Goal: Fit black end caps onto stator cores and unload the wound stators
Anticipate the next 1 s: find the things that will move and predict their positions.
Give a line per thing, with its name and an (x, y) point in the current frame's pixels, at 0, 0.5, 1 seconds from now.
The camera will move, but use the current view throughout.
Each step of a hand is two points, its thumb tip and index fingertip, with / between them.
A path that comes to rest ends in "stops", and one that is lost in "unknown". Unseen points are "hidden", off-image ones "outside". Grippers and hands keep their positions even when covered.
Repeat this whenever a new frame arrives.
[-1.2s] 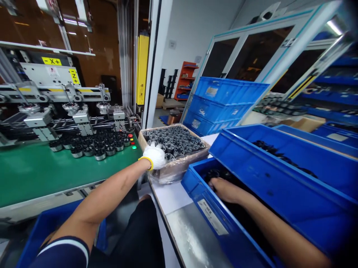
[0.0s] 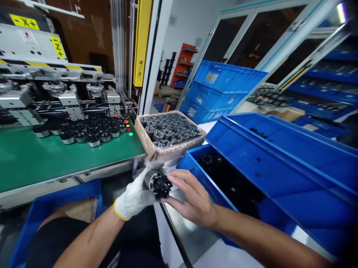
left hand: (156, 197)/(160, 165) (171, 211)/(163, 169) (166, 202)/(162, 169)

